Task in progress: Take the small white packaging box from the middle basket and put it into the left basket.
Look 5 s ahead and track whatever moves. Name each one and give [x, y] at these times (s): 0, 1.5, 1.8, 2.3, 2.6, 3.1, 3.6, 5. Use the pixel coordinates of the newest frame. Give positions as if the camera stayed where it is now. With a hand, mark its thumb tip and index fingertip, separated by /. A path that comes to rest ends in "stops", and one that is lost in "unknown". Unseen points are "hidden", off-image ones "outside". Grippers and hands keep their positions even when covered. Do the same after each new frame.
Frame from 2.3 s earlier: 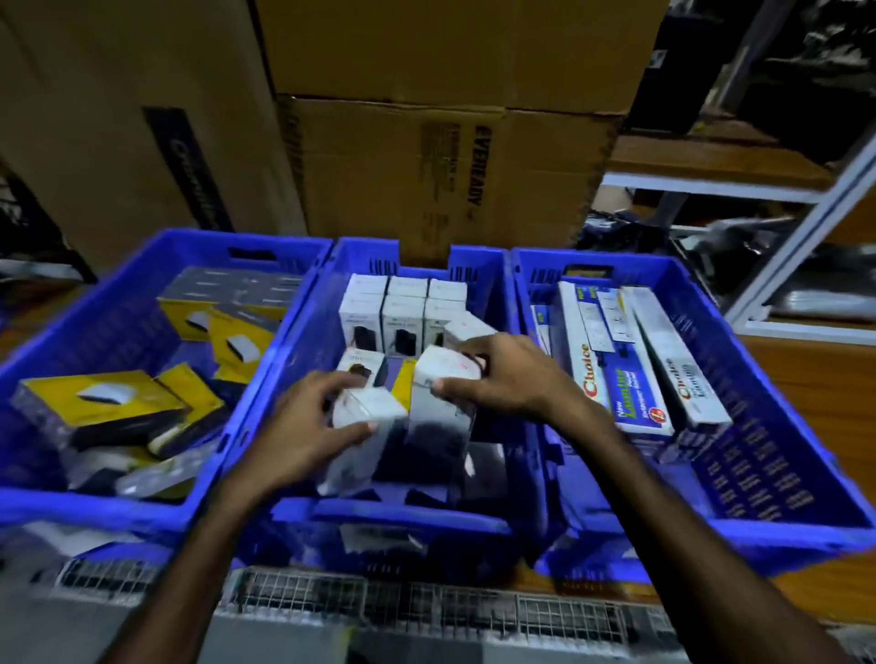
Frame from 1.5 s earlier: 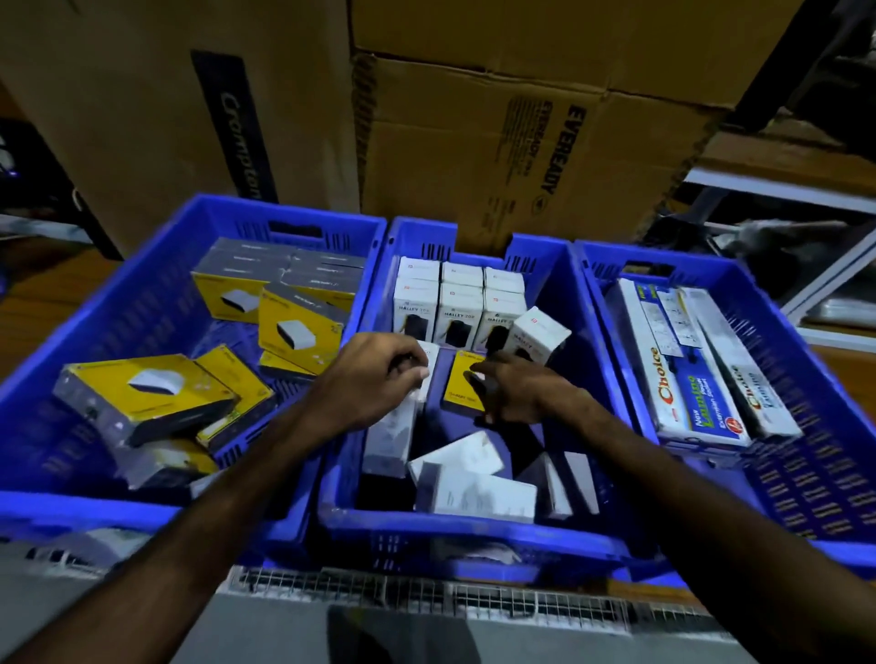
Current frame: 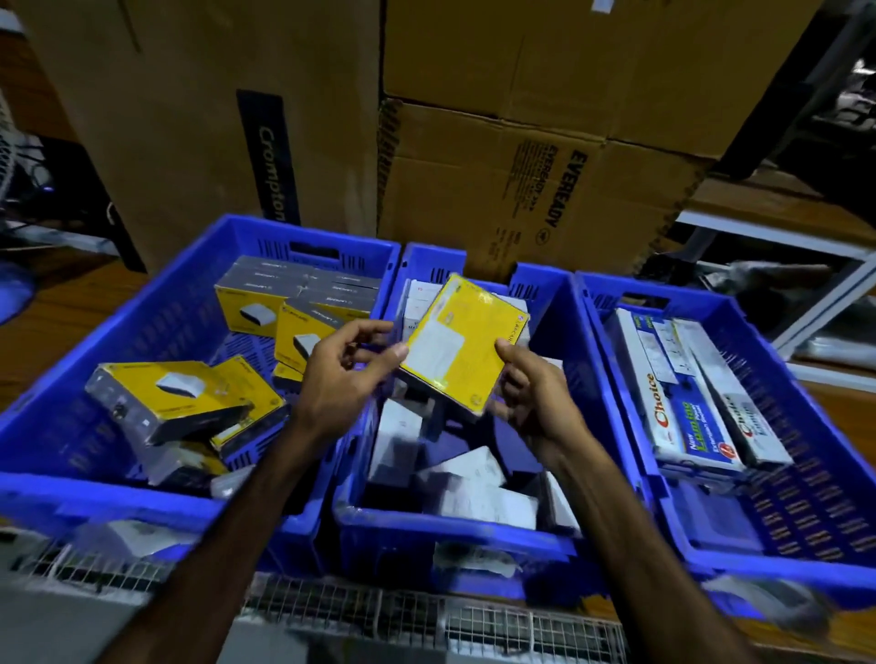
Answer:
yellow and grey box: [463, 342] [148, 343] [161, 352] [164, 340] [167, 341] [151, 354] [149, 355] [147, 348]
yellow and grey box: [302, 338] [302, 338] [298, 339] [300, 359] [296, 362] [290, 365] [274, 384] [275, 301]
left hand: [404, 346]/[399, 330] [131, 348]/[129, 345] [161, 327]/[163, 320] [156, 327]/[154, 329] [155, 322]/[154, 323] [152, 319]/[146, 334] [158, 322]/[148, 338] [160, 329]/[155, 313]
right hand: [496, 347]/[491, 351] [304, 368]/[309, 371] [298, 323]/[312, 300] [276, 355]/[319, 354] unknown

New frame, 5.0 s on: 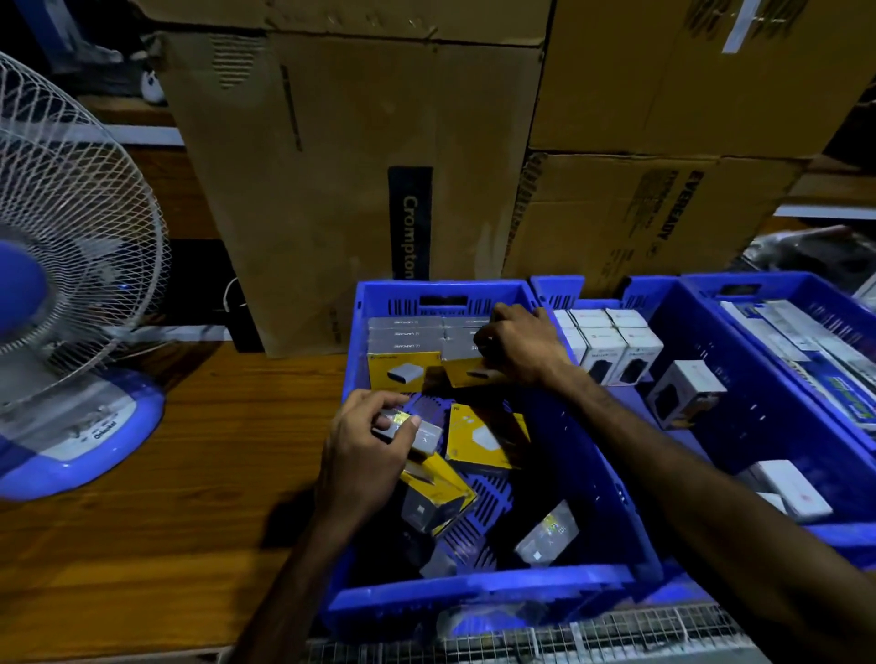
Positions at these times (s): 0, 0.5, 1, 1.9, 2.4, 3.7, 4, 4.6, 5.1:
yellow and grey box: [411, 434] [405, 426] [404, 419] [391, 422] [415, 382] [424, 363] [430, 361] [424, 358] [426, 355]
yellow and grey box: [474, 361] [472, 367] [469, 372] [497, 367] stops
left hand: [415, 413]/[409, 399] [413, 418]/[409, 413] [409, 415]/[406, 415] [358, 417]/[385, 398] [371, 403]/[370, 380] [408, 357]/[391, 342] [410, 362]/[393, 347] [390, 358]/[383, 341] [400, 363]/[393, 330]
right hand: [473, 366]/[479, 345] [472, 381]/[482, 340] [482, 377]/[483, 347] [434, 460]/[421, 404] [481, 373]/[480, 379] [548, 395]/[547, 376] [546, 396]/[546, 380] [546, 394]/[544, 382] [550, 397]/[552, 379]

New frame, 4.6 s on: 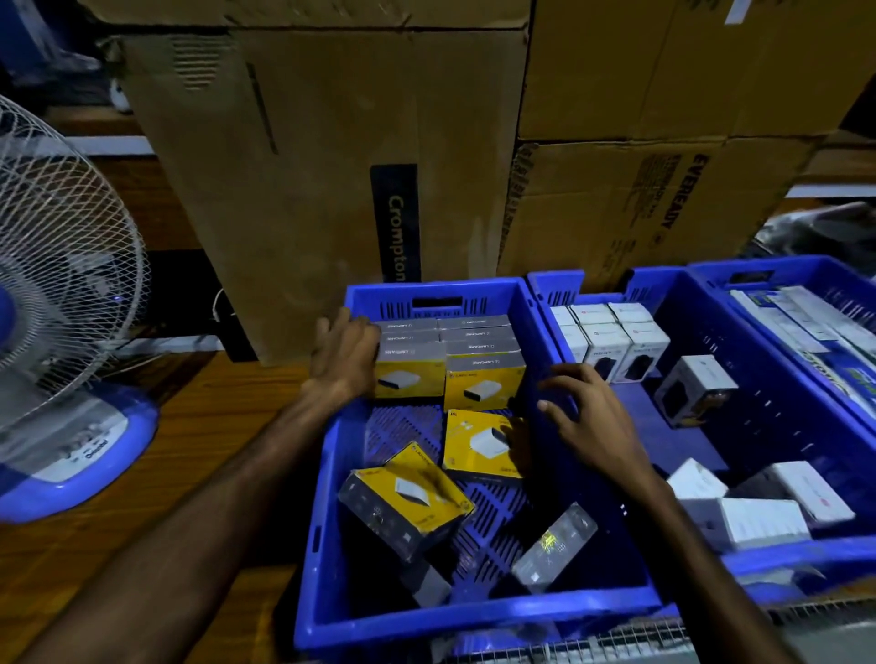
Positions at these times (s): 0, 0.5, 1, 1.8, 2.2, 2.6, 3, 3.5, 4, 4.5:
yellow and grey box: [485, 445] [485, 445] [485, 445] [485, 445] [495, 447] [493, 443] [492, 441] [500, 388] [500, 384] [499, 392]
left hand: [381, 367]/[373, 349] [391, 371]/[383, 337] [404, 352]/[397, 349] [418, 381]/[425, 364] [474, 487]/[483, 422] [479, 479]/[482, 400] [467, 446]/[466, 403] [477, 397]/[469, 372] [485, 396]/[466, 359] [477, 414]/[468, 368]
right hand: [543, 401]/[541, 387] [547, 403]/[550, 384] [545, 406]/[549, 387] [554, 404]/[550, 389] [577, 390]/[563, 384] [586, 384]/[576, 371] [586, 381]/[576, 371] [583, 386]/[576, 372] [564, 407]/[578, 370] [567, 409]/[578, 367]

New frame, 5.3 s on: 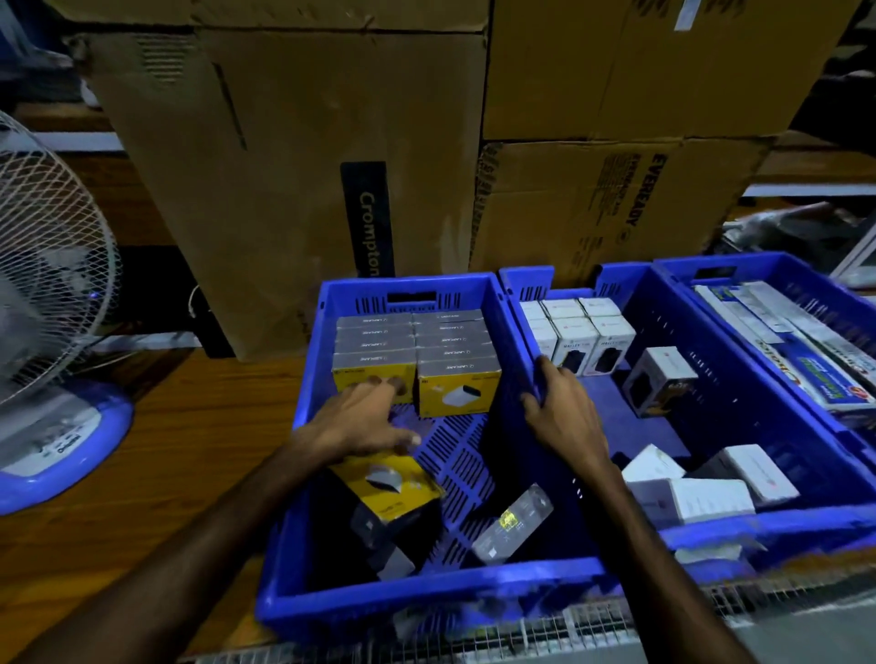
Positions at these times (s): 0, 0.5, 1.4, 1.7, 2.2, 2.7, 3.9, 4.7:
yellow and grey box: [386, 486] [390, 484] [386, 425] [372, 398] [374, 373] [375, 386] [365, 393] [365, 393]
yellow and grey box: hidden hidden [383, 488] [383, 488] [383, 488] [383, 488] [401, 492] [415, 416]
left hand: [420, 441]/[401, 391] [418, 525]/[382, 456] [387, 432]/[384, 391] [368, 404]/[365, 370] [369, 372]/[361, 355] [363, 378]/[363, 358] [429, 516]/[406, 427] [402, 431]/[440, 400]
right hand: [527, 395]/[540, 363] [493, 407]/[492, 390] [430, 432]/[440, 401] [467, 391]/[473, 353] [526, 404]/[531, 371] [529, 406]/[534, 372] [531, 410]/[536, 373] [483, 399]/[491, 344]

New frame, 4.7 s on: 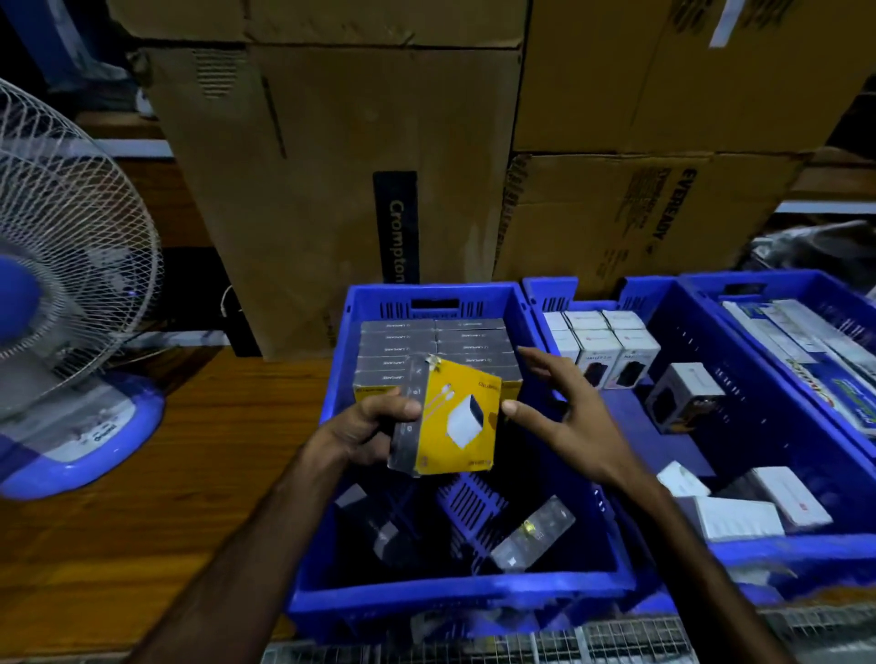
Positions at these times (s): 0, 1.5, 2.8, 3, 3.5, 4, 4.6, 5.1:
yellow and grey box: [449, 416] [489, 398] [482, 401] stops
yellow and grey box: [532, 534] [532, 534] [532, 534] [540, 529] [490, 486] [472, 445] [408, 405] [403, 399]
left hand: [430, 433]/[465, 404] [479, 398]/[471, 373] [536, 456]/[515, 419] [564, 559]/[543, 481] [458, 495]/[459, 454] [440, 468]/[421, 420] [381, 410]/[381, 380] [382, 394]/[380, 370]
right hand: [507, 406]/[516, 352] [549, 424]/[573, 381] [543, 416]/[565, 389] [546, 418]/[562, 391] [569, 425]/[561, 398] [511, 455]/[512, 407] [485, 391]/[478, 358] [535, 404]/[543, 370]

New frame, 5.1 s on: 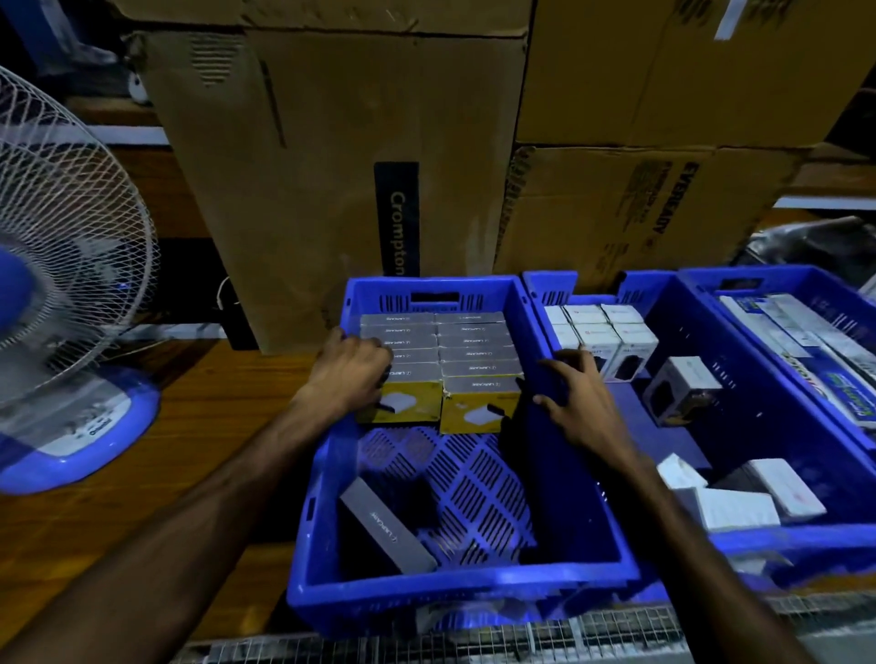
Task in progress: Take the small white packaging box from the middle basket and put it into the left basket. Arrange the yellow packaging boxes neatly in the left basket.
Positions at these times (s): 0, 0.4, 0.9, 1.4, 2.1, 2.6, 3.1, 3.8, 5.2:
yellow and grey box: [405, 393] [410, 404] [412, 406] [386, 401] stops
yellow and grey box: [387, 527] [387, 527] [387, 527] [415, 531] [426, 443] [471, 411] [498, 407] [499, 417] [542, 433]
left hand: [384, 387]/[381, 364] [388, 407]/[385, 378] [400, 408]/[394, 389] [395, 494]/[406, 484] [426, 454]/[418, 409] [457, 412]/[450, 383] [478, 406]/[466, 384] [492, 422]/[479, 391] [690, 454]/[677, 442]
right hand: [536, 397]/[545, 364] [540, 399]/[544, 365] [542, 398]/[543, 367] [547, 427]/[549, 409] [483, 446]/[485, 414] [548, 421]/[565, 368] [559, 428]/[576, 402] [559, 428]/[573, 404] [797, 475]/[787, 463]

